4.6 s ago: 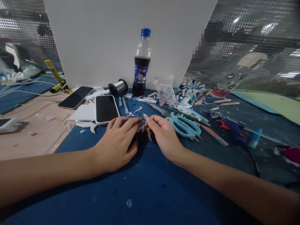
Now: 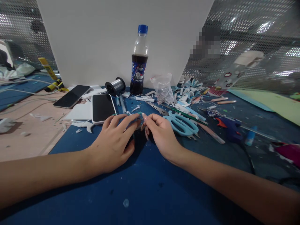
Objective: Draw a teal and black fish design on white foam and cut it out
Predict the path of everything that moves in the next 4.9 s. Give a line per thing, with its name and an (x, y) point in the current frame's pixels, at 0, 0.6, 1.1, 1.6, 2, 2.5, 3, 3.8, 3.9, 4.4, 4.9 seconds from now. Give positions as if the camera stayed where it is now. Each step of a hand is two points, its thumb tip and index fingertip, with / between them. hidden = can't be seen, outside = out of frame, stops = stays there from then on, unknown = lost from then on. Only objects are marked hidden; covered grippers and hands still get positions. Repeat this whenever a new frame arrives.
white foam fish cutout: hidden (129, 139) (125, 138) (125, 137) (125, 138) (124, 133) stops
left hand: (130, 136)/(140, 124) (129, 134)/(139, 125) (127, 122)/(127, 111) (132, 123)/(130, 111) (132, 126)/(132, 113) (131, 126)/(137, 120) (130, 126)/(136, 121) (128, 125)/(135, 121) stops

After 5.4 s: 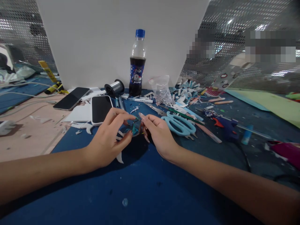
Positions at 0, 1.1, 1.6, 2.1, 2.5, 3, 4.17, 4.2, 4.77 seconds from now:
right hand: (135, 112)/(145, 128) (147, 107)/(144, 124) (151, 108)/(144, 121) (147, 109)/(141, 124) (141, 112)/(145, 128) (142, 112)/(147, 128) (140, 112)/(144, 127) (140, 112)/(144, 127) (143, 110)/(145, 126)

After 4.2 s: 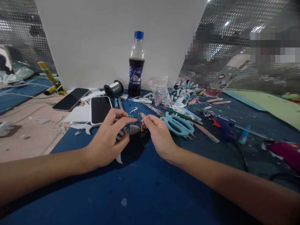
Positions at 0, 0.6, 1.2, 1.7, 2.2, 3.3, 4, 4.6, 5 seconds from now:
right hand: (139, 112)/(143, 128) (141, 111)/(144, 127) (138, 112)/(144, 129) (138, 112)/(145, 129) (140, 112)/(145, 129) (138, 111)/(146, 131) stops

